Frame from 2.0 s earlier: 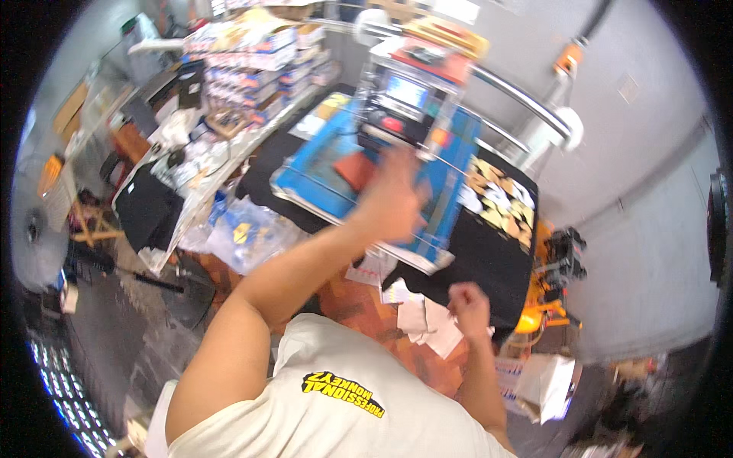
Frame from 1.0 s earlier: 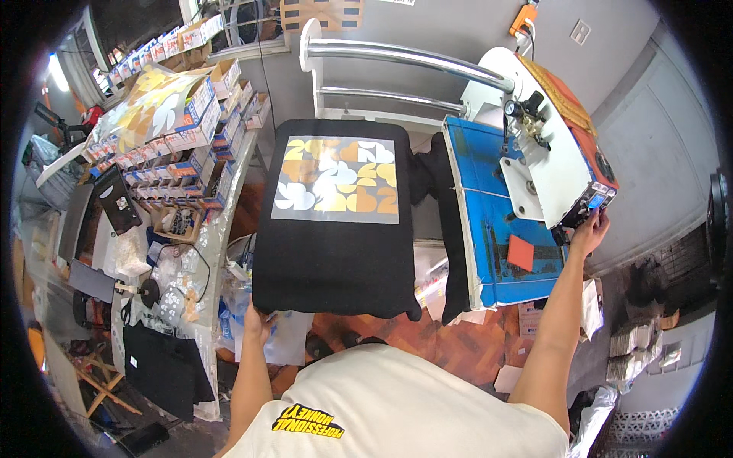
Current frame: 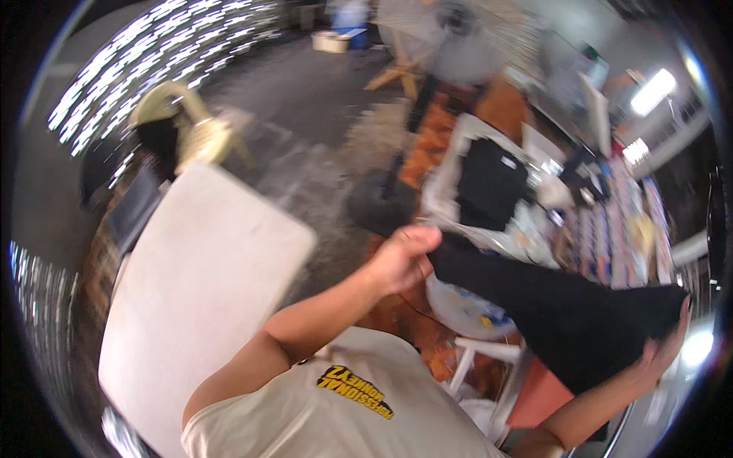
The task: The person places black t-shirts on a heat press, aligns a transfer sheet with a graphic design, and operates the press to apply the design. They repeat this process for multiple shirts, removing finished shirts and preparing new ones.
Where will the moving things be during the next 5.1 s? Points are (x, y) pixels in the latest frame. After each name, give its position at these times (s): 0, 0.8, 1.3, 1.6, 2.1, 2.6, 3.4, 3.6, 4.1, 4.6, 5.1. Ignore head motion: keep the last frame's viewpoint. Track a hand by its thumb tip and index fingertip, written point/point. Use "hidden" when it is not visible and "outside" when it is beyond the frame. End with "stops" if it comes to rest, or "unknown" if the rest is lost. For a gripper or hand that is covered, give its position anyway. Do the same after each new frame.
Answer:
black t-shirt with transfer sheet: (567, 315) (215, 257) (215, 257) (215, 257) (215, 257) hidden hidden hidden hidden hidden hidden
plain black t-shirt: (493, 183) (493, 183) (493, 183) (493, 183) (479, 291) (453, 336) (381, 437) (423, 434) (494, 383) (500, 380) (548, 382)
left hand: (432, 239)/(447, 241) (206, 311)/(183, 302) (374, 276)/(375, 260) (472, 206)/(491, 195) (463, 279)/(483, 267) (448, 318)/(448, 318) (365, 401)/(373, 415) (417, 398)/(427, 403) (497, 311)/(495, 313) (496, 320)/(495, 322) (618, 283)/(618, 273)
right hand: (689, 310)/(682, 299) (331, 247)/(338, 242) (452, 343)/(450, 344) (453, 340)/(452, 339) (507, 293)/(509, 290) (448, 372)/(452, 376) (405, 442)/(401, 441) (430, 450)/(430, 453) (449, 448)/(457, 450) (474, 441)/(483, 444) outside

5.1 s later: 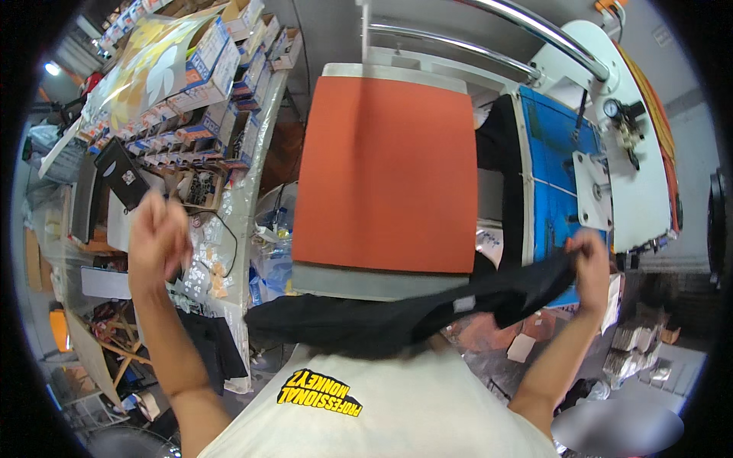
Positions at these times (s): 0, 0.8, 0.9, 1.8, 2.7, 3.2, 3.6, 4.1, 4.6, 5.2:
plain black t-shirt: (401, 315) (393, 284) (389, 236) (385, 232) (380, 224) (380, 224) (384, 224) (383, 229) (378, 226) (378, 226)
small red rubber pad: (571, 259) (571, 259) (571, 259) (571, 259) (416, 253) (390, 145) hidden hidden hidden hidden
left hand: (178, 216)/(164, 225) (194, 190)/(202, 177) (216, 107)/(220, 97) (263, 253)/(272, 264) (391, 246)/(392, 228) (373, 114)/(379, 107) (378, 164)/(379, 154) (379, 163)/(378, 155) (334, 189)/(328, 179) (213, 231)/(206, 235)
right hand: (572, 252)/(576, 249) (580, 236)/(580, 229) (565, 167)/(566, 163) (487, 283)/(482, 278) (417, 262)/(419, 244) (406, 170)/(409, 161) (409, 168)/(410, 160) (411, 167)/(412, 159) (377, 187)/(389, 164) (407, 211)/(408, 194)

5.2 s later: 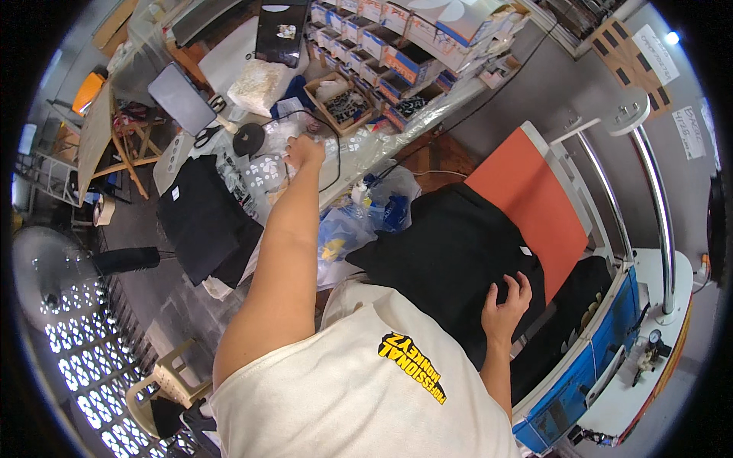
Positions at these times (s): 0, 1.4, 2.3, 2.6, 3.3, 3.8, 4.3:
heat press head with blue plate: (607, 372) (607, 372) (607, 372) (607, 372) (607, 372) (600, 370) (585, 348)
plain black t-shirt: (452, 263) (452, 263) (452, 263) (452, 263) (460, 289) (420, 342) (420, 342)
small neck label transfer: hidden (466, 282) (509, 260) stops
left hand: (317, 144)/(307, 141) (465, 275)/(472, 267) (486, 259)/(505, 256) (486, 257)/(506, 255) (503, 242)/(514, 241) (344, 218)/(348, 211) (342, 254)/(343, 251)
right hand: (495, 287)/(508, 277) (477, 281)/(476, 279) (499, 279)/(510, 266) (498, 280)/(509, 264) (529, 287)/(533, 283) (579, 411)/(573, 427) (561, 395)/(572, 397)

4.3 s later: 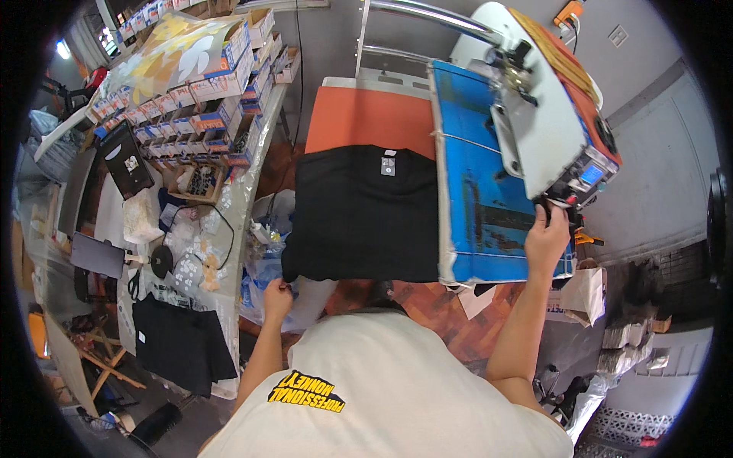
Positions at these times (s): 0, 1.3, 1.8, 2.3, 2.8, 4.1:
heat press head with blue plate: (510, 160) (379, 149) (379, 149) hidden hidden hidden
black t-shirt with printed graphic: hidden (509, 200) (571, 222) hidden outside outside
left hand: (287, 286)/(286, 284) (458, 308)/(452, 297) (524, 335)/(531, 313) unknown
right hand: (534, 206)/(547, 198) (558, 284)/(564, 279) (624, 162)/(614, 143) unknown

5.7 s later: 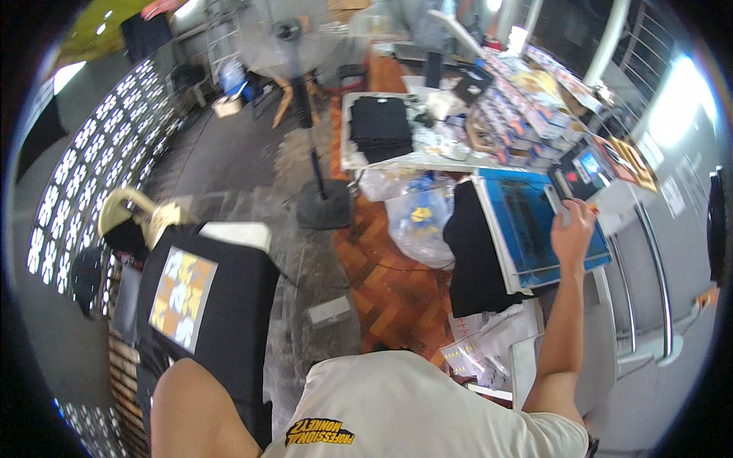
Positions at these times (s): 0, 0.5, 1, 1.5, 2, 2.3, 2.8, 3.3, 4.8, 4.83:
heat press head with blue plate: (550, 218) (553, 212) (547, 204) (555, 193) (557, 184) (560, 192) (563, 185) (564, 179) (622, 331) (622, 331)
right hand: (561, 213)/(566, 203) (550, 204)/(560, 187) (547, 194)/(561, 196) (545, 193)/(553, 202) (548, 217)/(558, 217) (554, 222)/(565, 225) (554, 209)/(563, 216) (554, 198)/(560, 214) (584, 373)/(594, 394) (584, 374)/(594, 395)

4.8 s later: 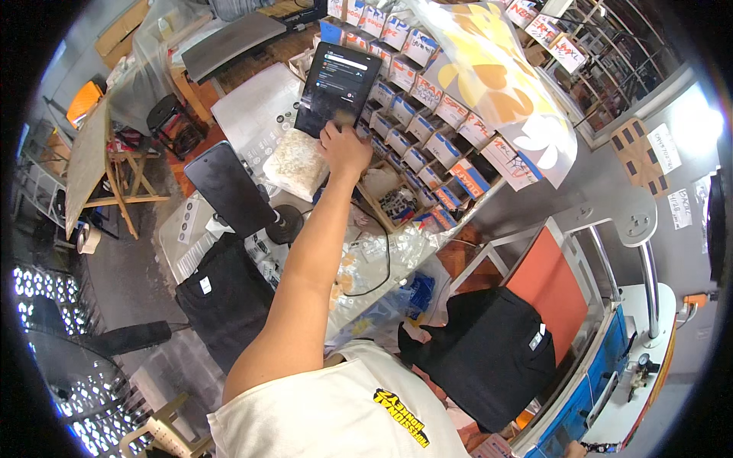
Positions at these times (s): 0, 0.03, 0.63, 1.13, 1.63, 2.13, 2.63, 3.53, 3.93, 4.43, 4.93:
heat press head with blue plate: (607, 395) (607, 394) (613, 391) (613, 391) (613, 391) (595, 398) (591, 414) (593, 399) stops
plain black t-shirt: (487, 355) (487, 355) (487, 355) (487, 355) (487, 355) (487, 355) (487, 355) (486, 351) (504, 381) (528, 396) (569, 354)
small red rubber pad: hidden hidden hidden hidden hidden hidden (567, 331) (563, 441) (563, 441) hidden hidden
small neck label transfer: (535, 341) (535, 341) (535, 341) (535, 341) (535, 341) (535, 341) (535, 341) (535, 341) (534, 382) (573, 350) (605, 316)
left hand: (360, 138)/(351, 133) (358, 139)/(349, 134) (350, 145)/(341, 136) (350, 146)/(338, 137) (352, 145)/(342, 134) (522, 291)/(527, 280) (556, 302)/(555, 296) (472, 271)/(471, 263) (481, 310)/(489, 305) (492, 325)/(505, 323) (569, 219)/(566, 209)
right hand: (572, 435)/(581, 440) (572, 434)/(580, 440) (571, 430)/(577, 438) (570, 433)/(574, 443) (569, 439)/(571, 450) (569, 441)/(579, 449) (571, 438)/(578, 447) (539, 361)/(543, 357) (555, 411)/(557, 410) (571, 426)/(576, 422) (620, 369)/(621, 362)

